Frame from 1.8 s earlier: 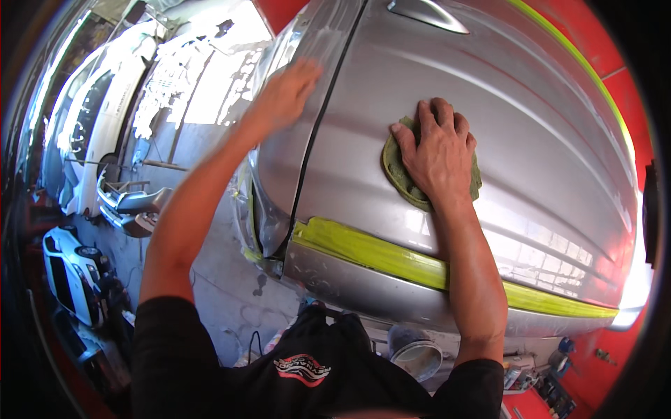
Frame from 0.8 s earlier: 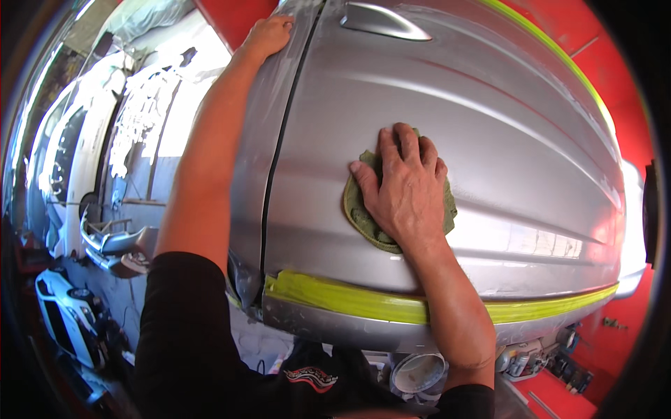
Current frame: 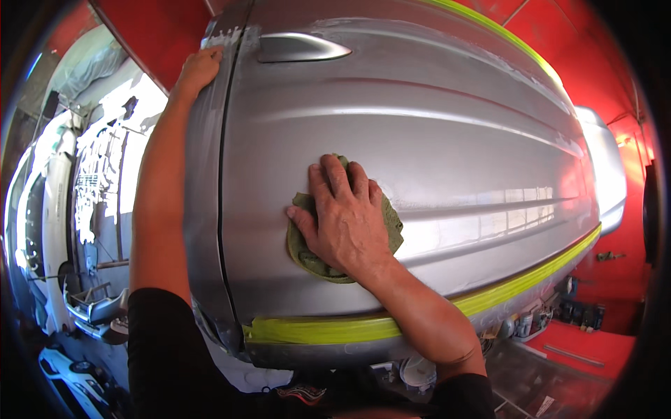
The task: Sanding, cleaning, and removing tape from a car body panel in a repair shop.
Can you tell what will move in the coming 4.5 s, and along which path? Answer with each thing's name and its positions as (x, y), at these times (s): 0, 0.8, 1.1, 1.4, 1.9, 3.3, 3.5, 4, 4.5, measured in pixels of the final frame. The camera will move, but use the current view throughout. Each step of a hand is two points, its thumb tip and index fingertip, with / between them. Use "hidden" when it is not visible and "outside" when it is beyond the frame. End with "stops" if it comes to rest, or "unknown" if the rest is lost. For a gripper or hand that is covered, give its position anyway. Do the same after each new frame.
left hand: (215, 52)/(215, 50) (218, 113)/(228, 97) (231, 38)/(234, 31) (230, 70)/(239, 60) (231, 71)/(238, 60) (199, 84)/(205, 72) (211, 66)/(214, 55) (194, 218)/(199, 192) (213, 240)/(216, 213)
right hand: (295, 210)/(319, 166) (301, 210)/(326, 169) (293, 215)/(317, 172) (300, 211)/(325, 169) (301, 212)/(325, 170) (300, 213)/(320, 172) (301, 208)/(319, 168) (298, 200)/(316, 162) (305, 194)/(323, 158)

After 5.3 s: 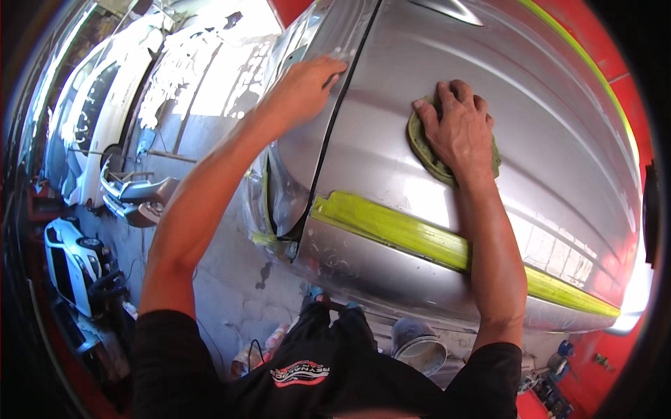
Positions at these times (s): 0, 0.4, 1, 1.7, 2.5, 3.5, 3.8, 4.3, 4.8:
dark gray sandpaper piece: (330, 81) (364, 60) (404, 63) (455, 72) (444, 90) (392, 170) (385, 166) (341, 147) (344, 149)
left hand: (333, 79)/(347, 67) (364, 66)/(374, 51) (379, 59)/(383, 47) (447, 99)/(417, 79) (359, 187)/(358, 168) (325, 175)/(325, 155) (321, 173)/(318, 153) (317, 214)/(307, 193) (322, 211)/(311, 189)
right hand: (421, 103)/(443, 89) (417, 102)/(439, 88) (418, 105)/(439, 91) (463, 85)/(471, 53) (455, 101)/(447, 70) (395, 191)/(413, 175) (377, 187)/(398, 171) (345, 174)/(365, 156) (342, 173)/(359, 156)

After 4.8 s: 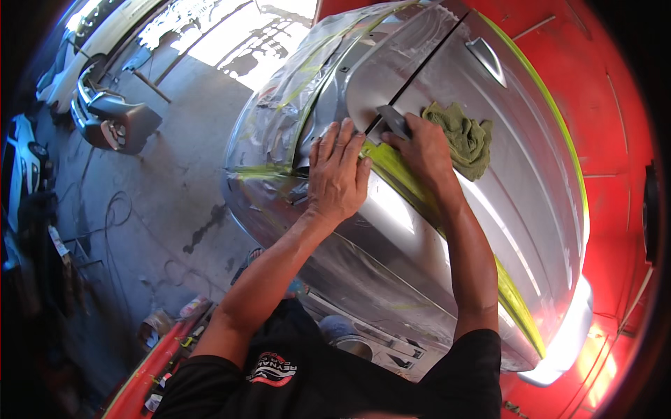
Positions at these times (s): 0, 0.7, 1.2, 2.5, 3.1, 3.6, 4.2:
green cloth: (461, 138) (461, 138) (461, 138) (461, 138) (461, 138) (497, 182) (440, 91)
dark gray sandpaper piece: (394, 122) (365, 112) (386, 74) (518, 186) (495, 243) (498, 251) (502, 260)
left hand: (365, 159)/(361, 138) (355, 160)/(352, 134) (363, 164)/(361, 136) (367, 169)/(361, 139) (432, 142)/(440, 100) (505, 195)/(508, 172) (453, 98)/(450, 81)
right hand: (385, 138)/(402, 133) (367, 124)/(370, 90) (382, 88)/(386, 63) (516, 181)/(520, 168) (490, 247)/(512, 236) (491, 251)/(517, 240) (502, 257)/(516, 245)

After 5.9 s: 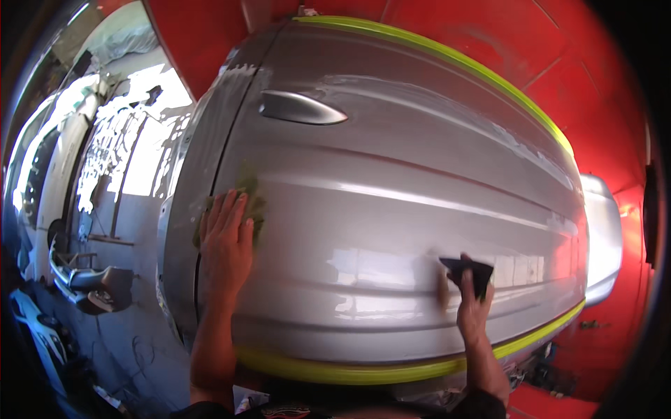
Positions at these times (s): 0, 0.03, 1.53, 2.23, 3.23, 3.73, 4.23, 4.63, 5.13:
dark gray sandpaper piece: (468, 274) (464, 255) (364, 83) (314, 107) (276, 109) (335, 100) (325, 95) (338, 97) (302, 97)
right hand: (466, 271)/(463, 256) (465, 250)/(461, 237) (364, 89)/(363, 84) (328, 111)/(312, 94) (300, 105)/(272, 88) (335, 101)/(332, 100) (326, 100)/(325, 98) (331, 106)/(341, 94) (313, 100)/(306, 89)

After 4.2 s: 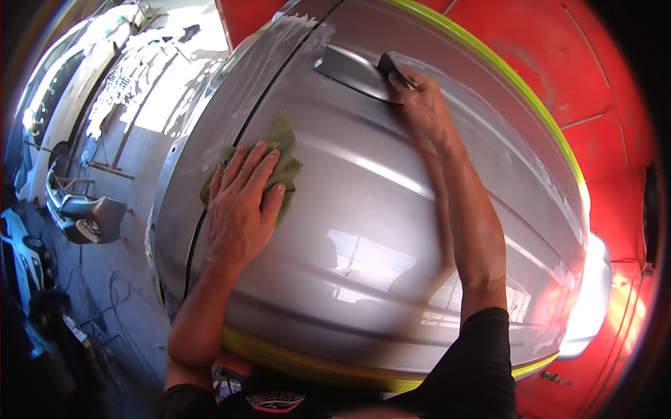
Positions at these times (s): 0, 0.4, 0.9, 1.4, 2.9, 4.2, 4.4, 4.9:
dark gray sandpaper piece: (393, 71) (408, 79) (367, 65) (349, 60) (369, 53) (374, 105) (355, 134) (418, 157)
right hand: (394, 77)/(392, 75) (398, 85)/(411, 77) (377, 73)/(374, 58) (356, 72)/(350, 57) (357, 59)/(365, 39) (377, 111)/(366, 87) (371, 145)/(344, 111) (421, 169)/(402, 132)

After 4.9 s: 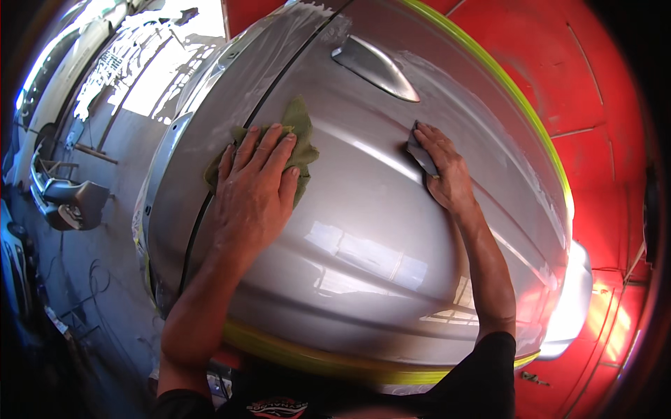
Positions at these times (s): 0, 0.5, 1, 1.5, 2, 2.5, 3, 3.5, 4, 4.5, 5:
green cloth: (277, 155) (274, 156) (267, 154) (321, 116) (311, 81) (299, 78) (296, 76) (288, 73) (287, 72) (279, 68) (261, 70)
dark gray sandpaper piece: (421, 153) (446, 176) (448, 180) (422, 164) (440, 163) (505, 200) (515, 218) (523, 232) (527, 238) (515, 272) (512, 296)
left hand: (287, 170)/(286, 138) (281, 170)/(280, 137) (265, 166)/(268, 133) (322, 127)/(332, 101) (309, 91)/(311, 74) (297, 86)/(300, 69) (290, 80)/(294, 62) (283, 77)/(283, 60) (279, 76)/(280, 59) (275, 74)/(273, 56) (259, 69)/(260, 52)
right hand: (423, 165)/(408, 128) (442, 186)/(431, 151) (453, 189)/(447, 162) (437, 185)/(440, 155) (442, 178)/(443, 147) (498, 210)/(506, 196) (512, 220)/(512, 222) (517, 232)/(519, 237) (517, 240)/(519, 243) (509, 275)/(513, 280) (507, 296)/(509, 301)

